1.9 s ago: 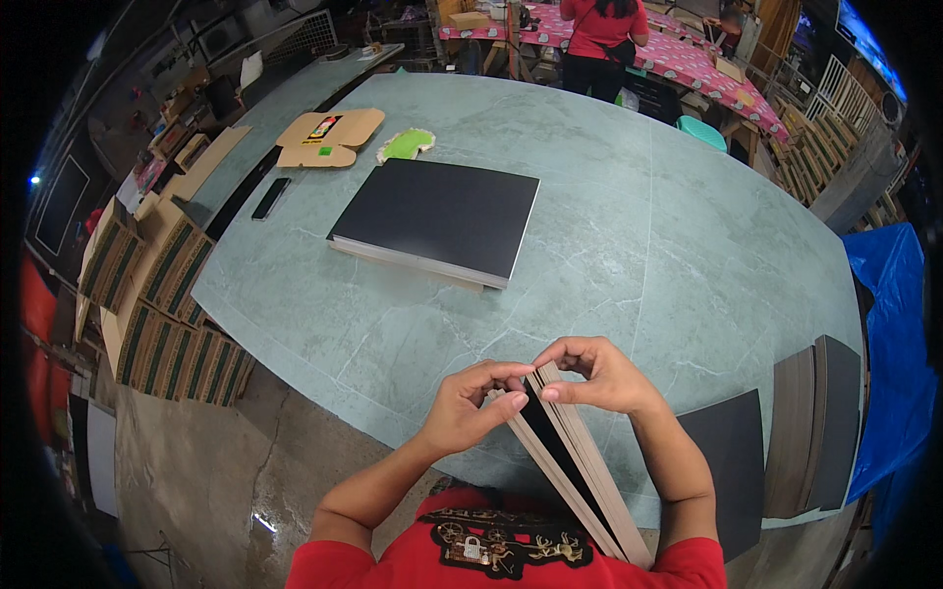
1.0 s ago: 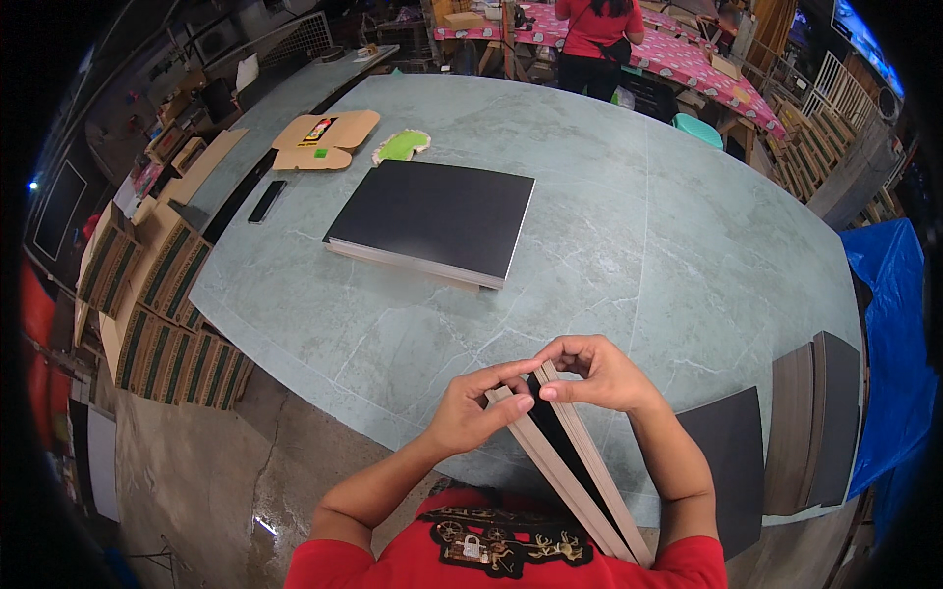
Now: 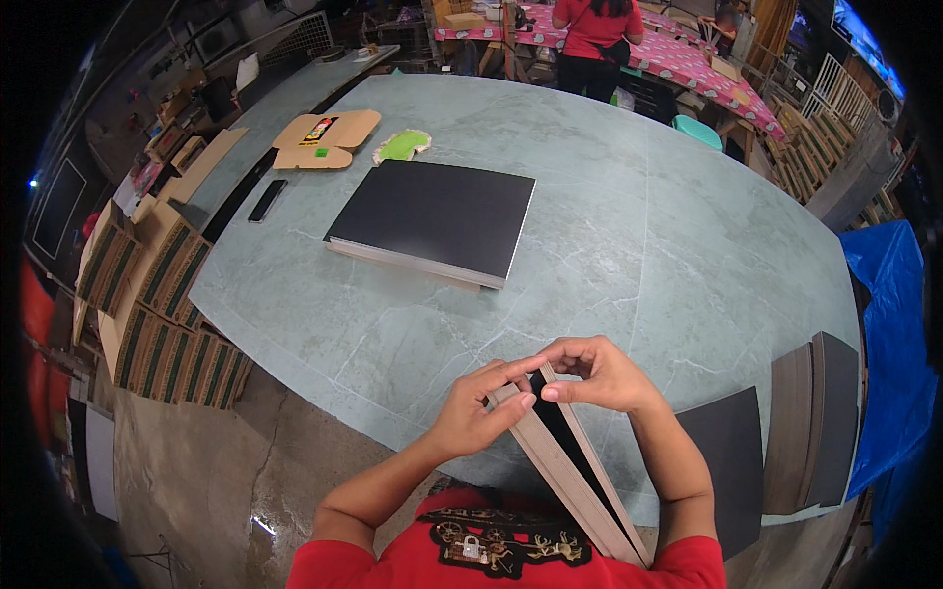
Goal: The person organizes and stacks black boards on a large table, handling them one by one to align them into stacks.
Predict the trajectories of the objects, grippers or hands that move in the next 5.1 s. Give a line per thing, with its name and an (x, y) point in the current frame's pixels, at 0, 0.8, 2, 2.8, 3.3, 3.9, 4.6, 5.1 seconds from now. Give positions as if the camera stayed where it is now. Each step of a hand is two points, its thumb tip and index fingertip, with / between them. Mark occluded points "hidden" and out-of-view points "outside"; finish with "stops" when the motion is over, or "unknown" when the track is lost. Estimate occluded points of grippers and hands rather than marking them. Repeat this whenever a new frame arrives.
bundle of black boards: (567, 468) (583, 492) (407, 188) (410, 202) stops
bundle of black boards: (725, 461) (725, 461) (725, 461) (725, 461) (732, 496) (743, 496) (710, 519) (659, 510)
thin bundle of black boards: hidden (655, 403) (655, 403) (655, 403) (710, 461) hidden hidden hidden
left hand: (525, 401)/(537, 360) (530, 447)/(552, 373) (333, 182)/(329, 165) (505, 242)/(515, 210) (694, 397)/(687, 377) (716, 403)/(700, 386) (628, 418)/(638, 370) (573, 432)/(608, 368)
right hand: (542, 398)/(530, 370) (702, 526)/(682, 500) (477, 213)/(496, 226) (674, 334)/(691, 342) (708, 571)/(696, 576) (731, 536)/(713, 534) (669, 587)/(689, 584) outside/(687, 565)

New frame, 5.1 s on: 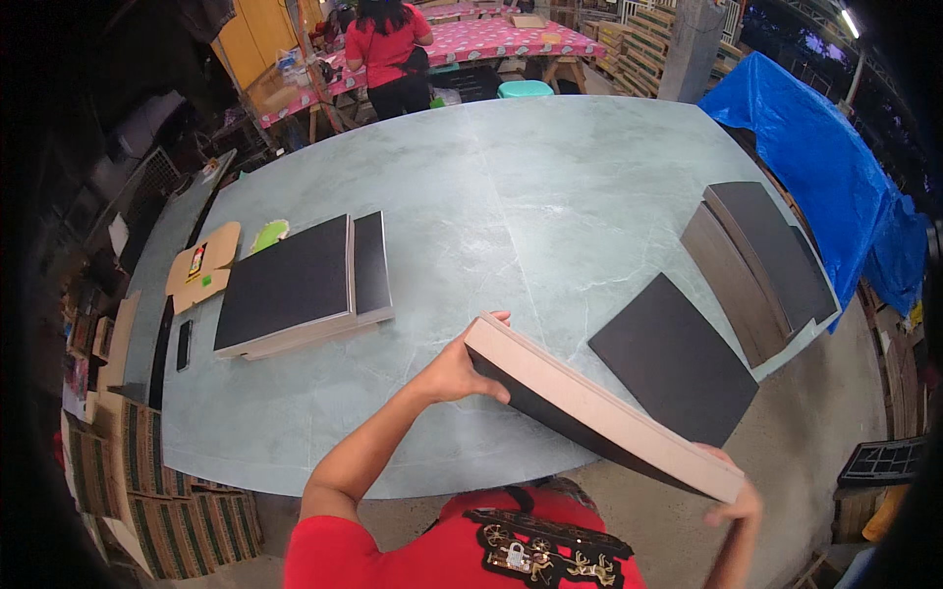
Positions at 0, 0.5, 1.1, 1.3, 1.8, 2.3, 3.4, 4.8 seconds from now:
bundle of black boards: (597, 415) (557, 393) (537, 346) (532, 350) (532, 358) stops
left hand: (507, 397)/(504, 328) (493, 383)/(466, 327) (466, 370)/(461, 346) (468, 372)/(463, 348) (468, 375)/(459, 352) (472, 377)/(464, 348) (464, 377)/(456, 347) (469, 365)/(466, 343)
right hand: (697, 513)/(708, 446) (509, 361)/(479, 310) (494, 368)/(468, 344) (492, 369)/(468, 346) (492, 368)/(469, 344) (493, 366)/(470, 344) (492, 366)/(469, 342) (493, 354)/(474, 340)

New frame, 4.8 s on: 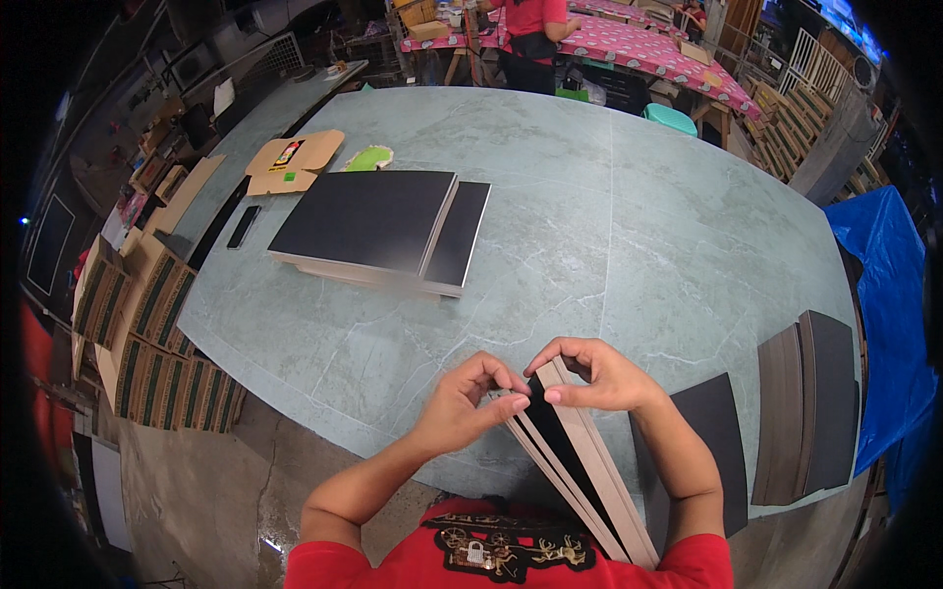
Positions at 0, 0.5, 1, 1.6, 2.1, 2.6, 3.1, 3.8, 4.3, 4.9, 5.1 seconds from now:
left hand: (516, 400)/(524, 376) (522, 401)/(532, 369) (520, 398)/(518, 375) (530, 401)/(542, 363) (528, 404)/(536, 368) (533, 402)/(539, 366) stops
right hand: (544, 401)/(533, 374) (546, 398)/(532, 371) (547, 396)/(535, 370) (551, 397)/(539, 368) (551, 396)/(538, 369) (548, 398)/(535, 366) (562, 394)/(543, 364) (559, 395)/(544, 362) (561, 389)/(548, 359) stops

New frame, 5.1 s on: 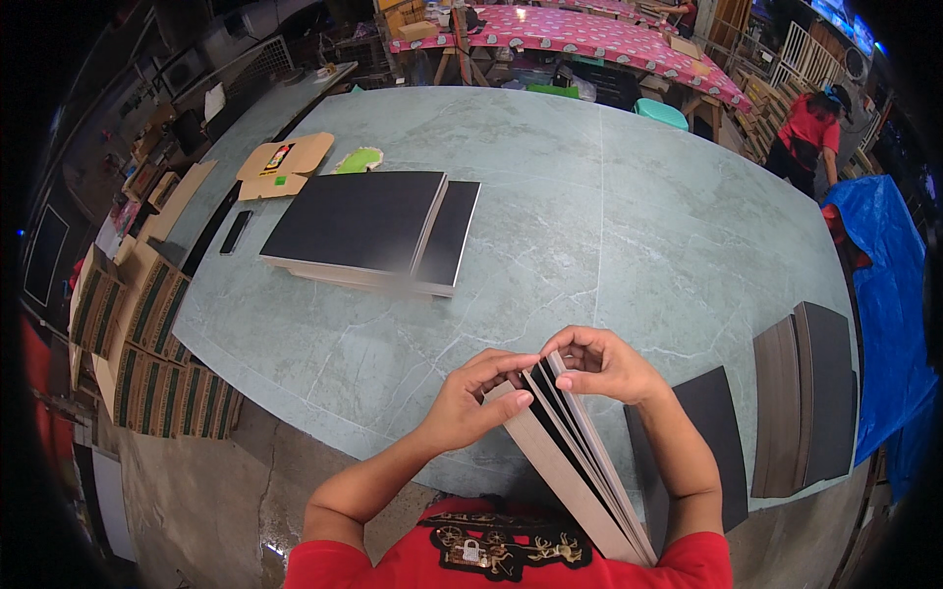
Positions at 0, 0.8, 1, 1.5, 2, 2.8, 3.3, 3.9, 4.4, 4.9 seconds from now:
bundle of black boards: (572, 464) (571, 465) (572, 465) (570, 468) (583, 493) (474, 326) (363, 212) (377, 213) stops
thin bundle of black boards: hidden hidden hidden hidden (636, 397) (636, 397) (636, 397) (636, 397) (709, 481) (768, 480)
left hand: (524, 401)/(534, 360) (524, 401)/(531, 362) (526, 400)/(536, 356) (527, 405)/(534, 358) (535, 442)/(560, 380) (385, 292)/(379, 260) (297, 212)/(296, 210) (528, 341)/(527, 307) (629, 402)/(633, 358) (774, 299)/(758, 280)
right hand: (558, 386)/(542, 357) (551, 391)/(537, 358) (551, 391)/(535, 361) (562, 386)/(546, 357) outside/(652, 569) (596, 386)/(612, 389) (427, 213)/(453, 228) (665, 426)/(681, 422) (685, 524)/(658, 525) (721, 528)/(702, 534)

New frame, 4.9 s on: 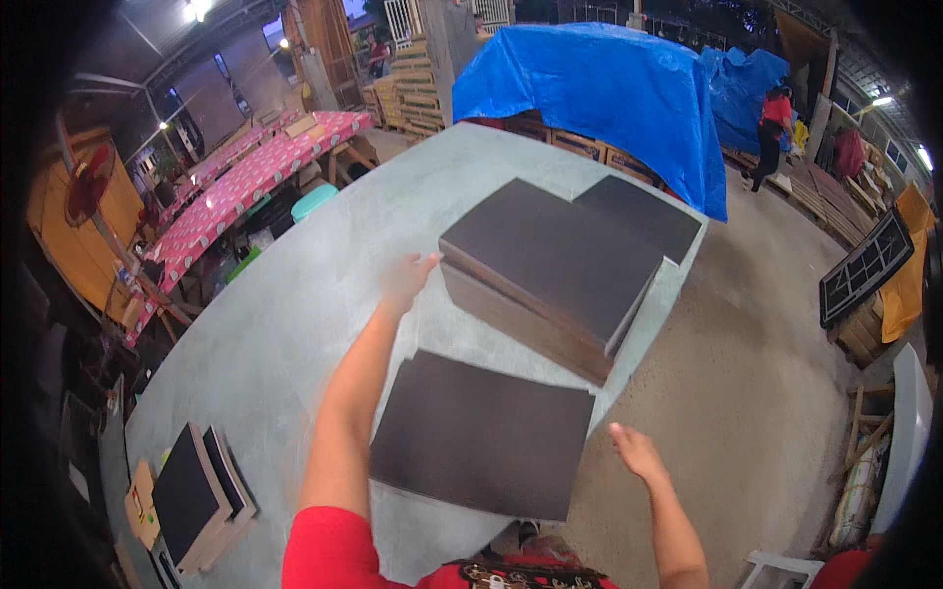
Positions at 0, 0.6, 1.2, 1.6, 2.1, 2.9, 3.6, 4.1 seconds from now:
bundle of black boards: (553, 262) (530, 333) (497, 436) (496, 469) (390, 514) (402, 526) (328, 540) (323, 541)
left hand: (434, 262)/(419, 261) (435, 363)/(422, 347) (430, 411)/(395, 411) (418, 452)/(402, 444) (310, 524)/(294, 476) (338, 538)/(310, 495) (289, 545)/(267, 533) (289, 548)/(271, 539)
right hand: (612, 431)/(616, 442) (635, 372)/(648, 372) (575, 445)/(575, 453) (581, 482)/(590, 481) (524, 542)/(552, 456) (411, 511)/(390, 449) (287, 543)/(272, 530) (288, 545)/(271, 531)

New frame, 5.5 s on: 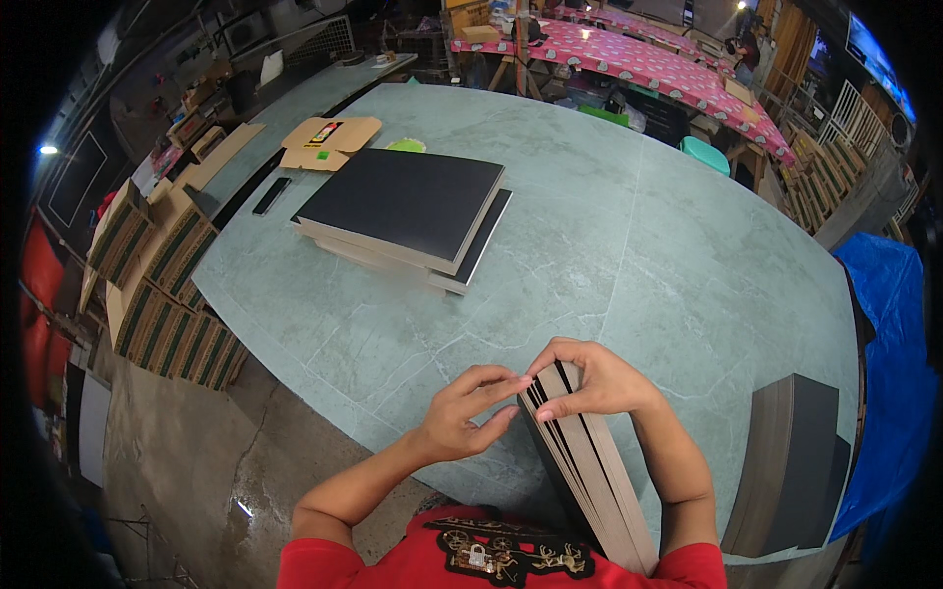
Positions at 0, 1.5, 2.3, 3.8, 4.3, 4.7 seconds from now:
left hand: (508, 413)/(525, 382) (516, 405)/(526, 375) (530, 409)/(539, 368) (531, 409)/(530, 362) (537, 405)/(543, 364) (541, 402)/(552, 362)
right hand: (537, 423)/(531, 381) (544, 402)/(535, 373) (547, 402)/(543, 369) (552, 400)/(546, 369) (553, 400)/(546, 368) (562, 394)/(555, 363)

